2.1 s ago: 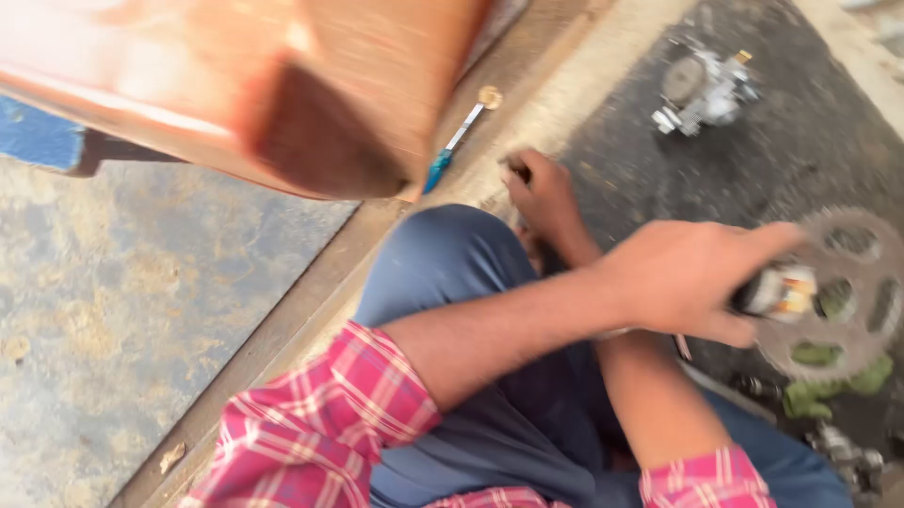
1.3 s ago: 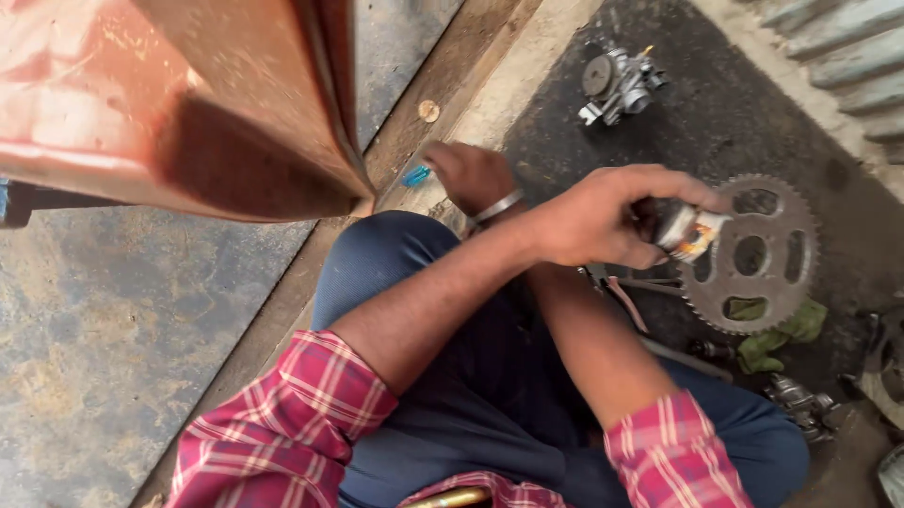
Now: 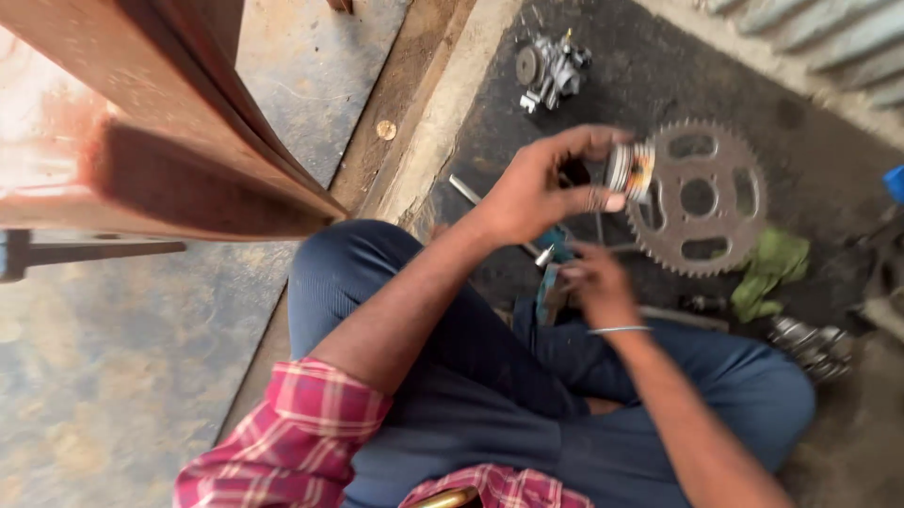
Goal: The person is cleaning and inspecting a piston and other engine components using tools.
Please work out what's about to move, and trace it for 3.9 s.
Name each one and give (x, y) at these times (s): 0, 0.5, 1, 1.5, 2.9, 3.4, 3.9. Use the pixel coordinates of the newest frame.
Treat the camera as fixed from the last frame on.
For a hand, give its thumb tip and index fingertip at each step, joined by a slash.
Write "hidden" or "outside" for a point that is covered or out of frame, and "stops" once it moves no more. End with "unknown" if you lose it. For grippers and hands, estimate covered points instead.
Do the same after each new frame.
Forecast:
metal piston: (631, 171) (641, 223) (660, 201) (661, 202) (677, 199) (671, 201) (684, 200)
blue-handled screwdriver: (557, 251) (721, 203) (704, 226) (689, 209) (696, 225) (701, 219) (683, 237)
left hand: (621, 210)/(636, 137) (631, 247)/(640, 183) (650, 232)/(680, 184) (646, 230)/(695, 173) (656, 224)/(714, 170) (652, 236)/(693, 173) (682, 242)/(693, 175)
right hand: (570, 272)/(569, 246) (728, 221)/(728, 206) (692, 228)/(684, 221) (680, 209)/(661, 206) (682, 224)/(667, 192) (674, 225)/(680, 186) (714, 199)/(666, 208)

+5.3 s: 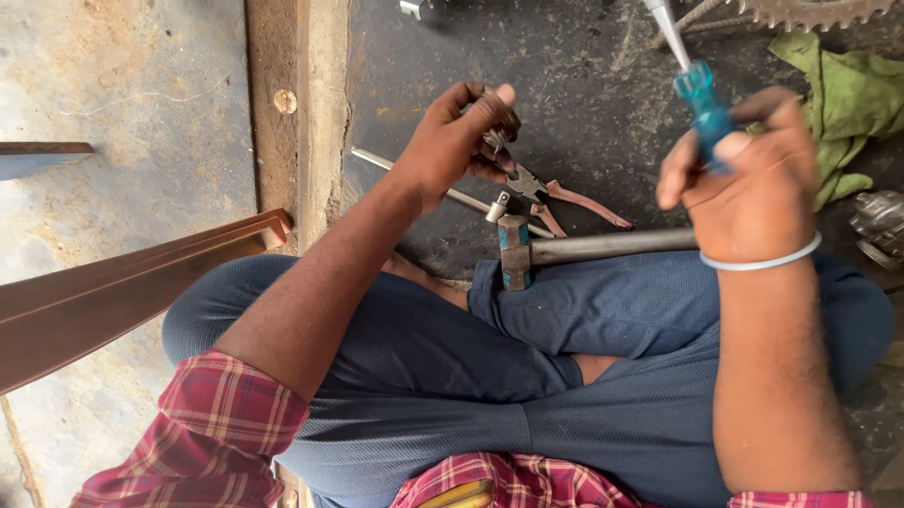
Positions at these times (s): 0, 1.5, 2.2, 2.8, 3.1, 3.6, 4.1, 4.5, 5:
metal piston: (494, 134) (478, 112) (539, 329) (552, 337) (551, 337) (563, 359) (552, 336) (560, 357) (546, 330)
blue-handled screwdriver: (692, 82) (563, 173) (608, 367) (623, 376) (619, 368) (601, 366) (689, 377) (589, 341) (642, 304)
left hand: (514, 102)/(502, 103) (483, 74)/(485, 87) (539, 298)/(545, 305) (550, 304)/(565, 327) (546, 300)/(562, 326) (562, 318)/(578, 346) (550, 322)/(557, 309) (580, 344)/(605, 328) (496, 229)/(483, 250)
right hand: (730, 143)/(740, 115) (567, 196)/(563, 160) (637, 416)/(616, 357) (679, 405)/(633, 372) (681, 400)/(626, 365) (641, 396)/(607, 357) (687, 414)/(676, 380) (587, 358)/(611, 336) (620, 317)/(631, 290)

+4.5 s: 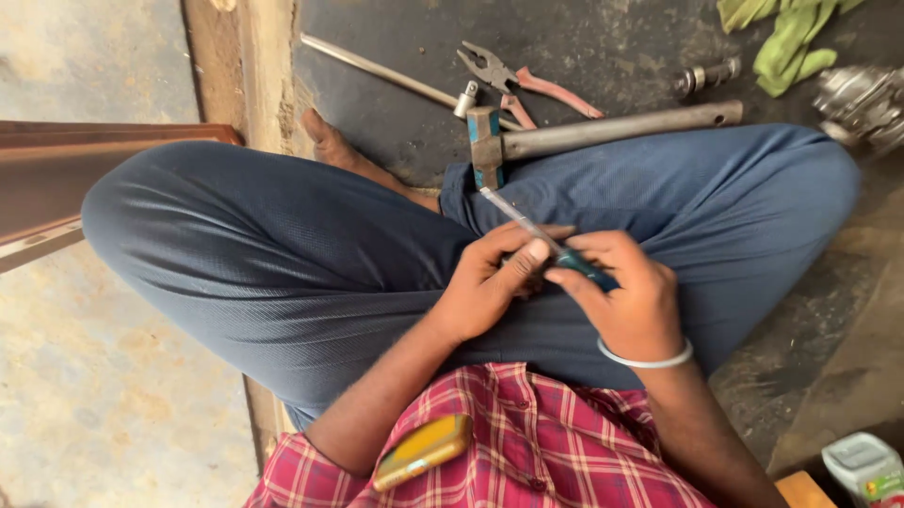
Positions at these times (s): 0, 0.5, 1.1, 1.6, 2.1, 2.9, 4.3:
metal piston: (528, 271) (512, 245) (490, 211) (491, 211) (487, 219) hidden (464, 290)
blue-handled screwdriver: (557, 251) (610, 206) (557, 124) (555, 124) (533, 174) (546, 193) (601, 312)
left hand: (548, 255)/(572, 236) (443, 134)/(435, 162) (525, 165)/(509, 209) (526, 164)/(512, 210) (530, 180)/(514, 220) (535, 213)/(515, 231) (472, 326)/(477, 251)
right hand: (555, 269)/(579, 243) (587, 222)/(598, 192) (557, 146)/(558, 111) (555, 146)/(556, 111) (547, 189)/(538, 152) (554, 211)/(537, 192) (613, 336)/(598, 291)

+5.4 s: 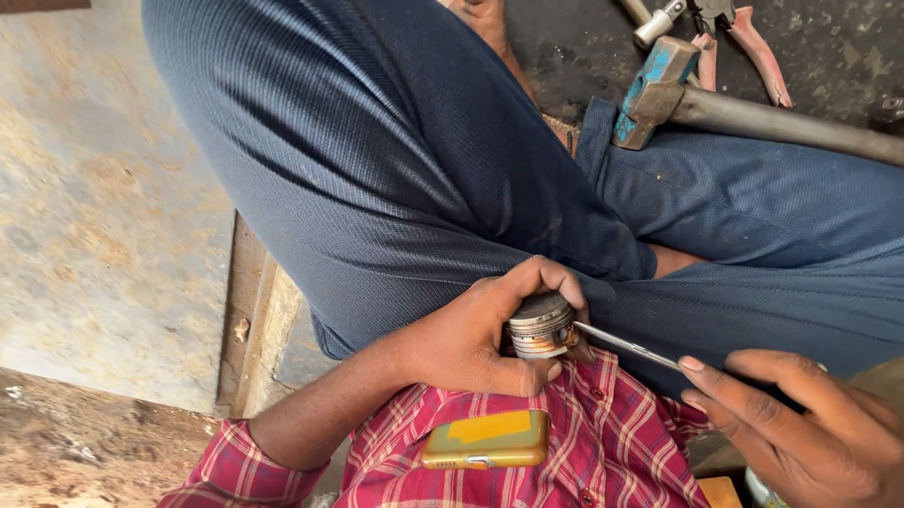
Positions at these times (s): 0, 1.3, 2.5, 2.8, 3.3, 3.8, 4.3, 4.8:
metal piston: (541, 326) (537, 335) (538, 343) (537, 344) (538, 348) (545, 350) (541, 342) (546, 340)
blue-handled screwdriver: (670, 364) (617, 365) (699, 390) (706, 401) (698, 405) (681, 398) (656, 410) (656, 403)
left hand: (553, 376)/(571, 311) (557, 379)/(566, 322) (560, 413)/(575, 330) (565, 406)/(580, 339) (562, 402)/(582, 341) (563, 399)/(588, 348) (569, 396)/(576, 339) (568, 406)/(583, 338)
right hand: (699, 412)/(691, 371) (656, 415)/(628, 364) (729, 439)/(716, 388) (731, 445)/(708, 395) outside/(700, 412) (721, 494)/(683, 402) (691, 502)/(673, 426) (711, 466)/(661, 410)

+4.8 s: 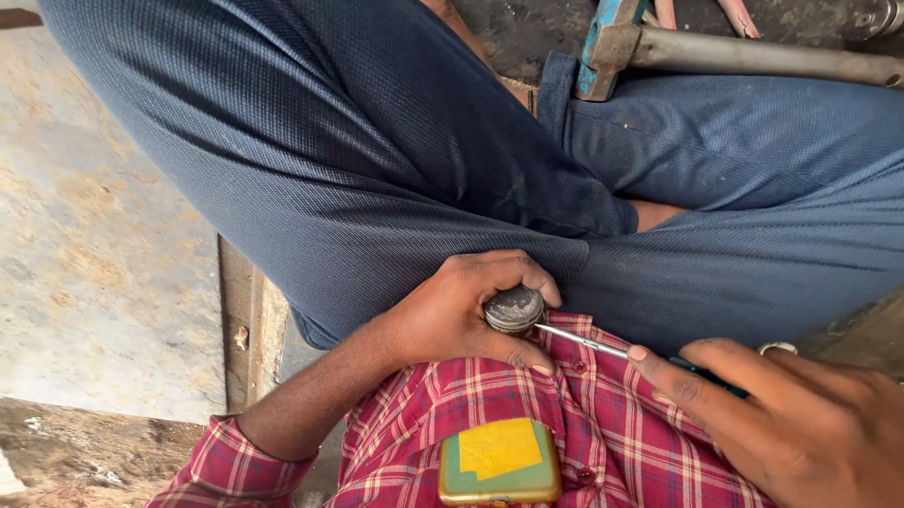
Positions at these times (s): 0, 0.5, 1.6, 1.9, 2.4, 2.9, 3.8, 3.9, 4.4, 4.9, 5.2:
metal piston: (514, 309) (510, 307) (530, 303) (526, 290) (522, 287) (509, 300) (439, 313) (444, 311) (445, 314) (441, 306) (452, 309)
blue-handled screwdriver: (638, 357) (623, 335) (668, 340) (651, 339) (620, 350) (601, 370) (565, 326) (557, 338) (552, 366) (544, 344) (559, 333)
left hand: (544, 372)/(551, 301) (531, 381)/(561, 299) (549, 343)/(560, 271) (546, 321)/(544, 255) (545, 315)/(548, 250) (533, 321)/(543, 249) (482, 290)/(442, 278) (493, 289)/(443, 280) (497, 290)/(441, 299) (491, 290)/(428, 298) (501, 307)/(425, 282)
right hand: (701, 413)/(644, 363) (681, 371)/(629, 341) (695, 370)/(680, 327) (676, 374)/(668, 326) (651, 412)/(632, 359) (623, 422)/(609, 378) (604, 370)/(567, 325) (595, 388)/(570, 337) (580, 376)/(554, 363) (572, 344)/(536, 338) (588, 342)/(548, 323)

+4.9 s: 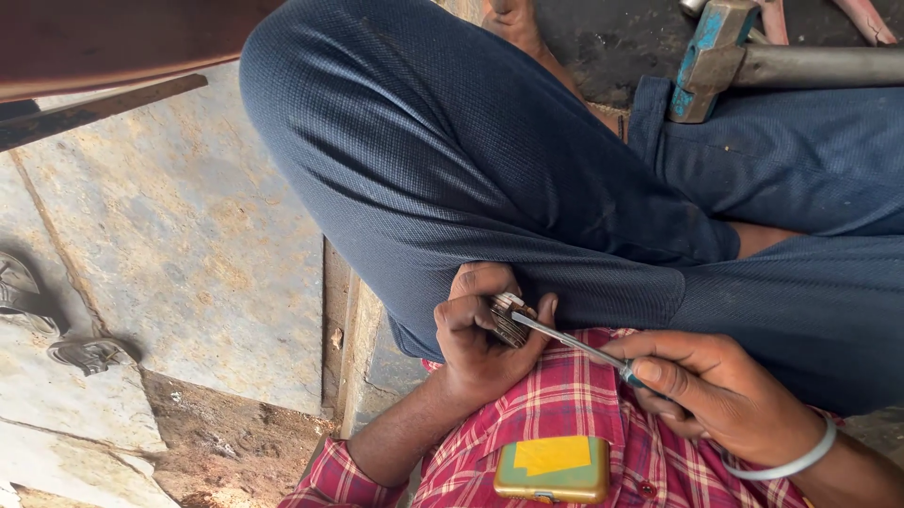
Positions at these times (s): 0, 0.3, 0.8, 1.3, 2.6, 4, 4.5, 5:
metal piston: (510, 319) (519, 322) (517, 324) (517, 312) (543, 316) (680, 205) (676, 197) (680, 218)
blue-handled screwdriver: (616, 364) (630, 354) (632, 373) (620, 369) (632, 379) (704, 290) (698, 290) (776, 321)
left hand: (558, 307)/(497, 310) (568, 324)/(494, 296) (566, 319)/(495, 273) (557, 302)/(501, 255) (588, 324)/(530, 229) (693, 227)/(704, 173) (698, 220)/(701, 173) (718, 254)/(714, 198)
right hand: (644, 366)/(608, 357) (661, 365)/(620, 343) (670, 413)/(641, 367) (645, 396)/(626, 355) (656, 405)/(642, 369) (727, 321)/(696, 290) (707, 323)/(696, 287) (777, 350)/(791, 317)

